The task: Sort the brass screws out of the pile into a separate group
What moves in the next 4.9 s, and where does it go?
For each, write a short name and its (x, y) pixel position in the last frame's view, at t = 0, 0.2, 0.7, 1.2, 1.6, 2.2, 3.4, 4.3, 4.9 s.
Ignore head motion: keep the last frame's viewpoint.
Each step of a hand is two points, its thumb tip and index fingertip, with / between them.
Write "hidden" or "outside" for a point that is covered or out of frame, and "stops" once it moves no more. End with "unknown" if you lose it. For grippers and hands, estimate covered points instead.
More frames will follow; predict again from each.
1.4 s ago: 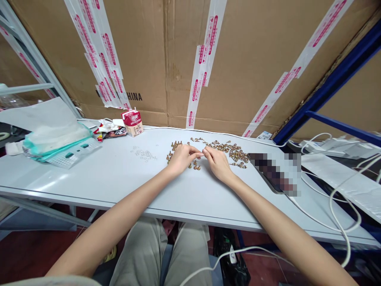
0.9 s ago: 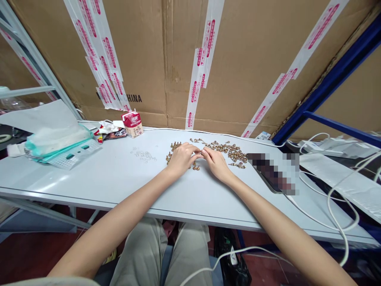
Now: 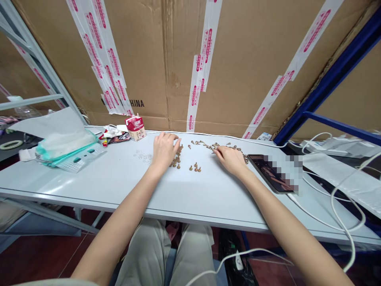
brass screw: (199, 169) (199, 169) (199, 169) (199, 169) (199, 169) (199, 169) (201, 161) (192, 146) (193, 144)
left hand: (181, 140)/(179, 140) (170, 140)/(169, 142) (159, 157)/(158, 152) (155, 162)/(156, 159) (159, 156)/(157, 157) (164, 145)/(165, 146) (186, 149)/(186, 147) (191, 147)/(190, 145) (192, 146)/(193, 143)
right hand: (216, 151)/(218, 155) (219, 153)/(221, 155) (250, 146)/(249, 149) (304, 199)/(291, 195) (297, 195)/(287, 188) (293, 186)/(283, 183) (201, 160)/(201, 160) (193, 147)/(194, 147) (194, 146)/(193, 150)

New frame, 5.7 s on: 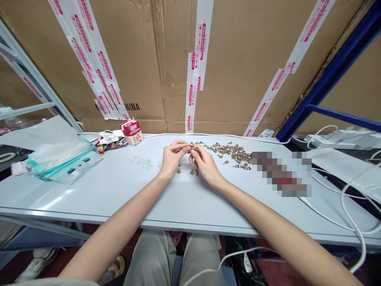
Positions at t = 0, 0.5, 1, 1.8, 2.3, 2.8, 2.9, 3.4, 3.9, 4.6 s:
brass screw: (192, 148) (194, 147) (195, 148) (194, 149) (194, 152) (179, 149) (179, 152) (179, 152) (179, 152) hidden
brass screw: (197, 169) (197, 169) (197, 169) (197, 169) (197, 169) (197, 169) (197, 169) (197, 169) (196, 165) (187, 156)
left hand: (191, 148)/(194, 146) (193, 147)/(195, 146) (196, 149)/(197, 147) (193, 150)/(194, 148) (195, 152)/(195, 151) (180, 146)/(179, 145) (174, 148)/(172, 148) (160, 166)/(165, 158) (159, 170)/(161, 164) (181, 149)/(180, 145)
right hand: (192, 150)/(191, 155) (195, 146)/(193, 156) (196, 146)/(198, 158) (195, 149)/(194, 156) (194, 150)/(197, 159) (210, 148)/(217, 156) (217, 153)/(223, 159) (203, 173)/(195, 165) (195, 167)/(196, 165) (186, 158)/(186, 157)

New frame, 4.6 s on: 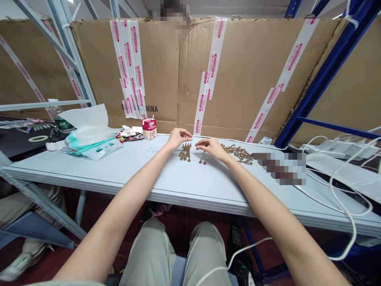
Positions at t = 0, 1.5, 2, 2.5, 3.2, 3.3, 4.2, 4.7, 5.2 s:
brass screw: (197, 146) (198, 138) (198, 136) (199, 135) stops
left hand: (193, 139)/(191, 137) (199, 139)/(198, 138) (199, 137)/(198, 136) (200, 136)/(199, 135) stops
right hand: (197, 147)/(196, 148) (198, 139)/(198, 141) (198, 138)/(201, 138) (200, 135)/(202, 144) (201, 133)/(201, 139) (201, 133)/(201, 138) (203, 131)/(205, 140) (204, 131)/(206, 142) (203, 133)/(202, 142)

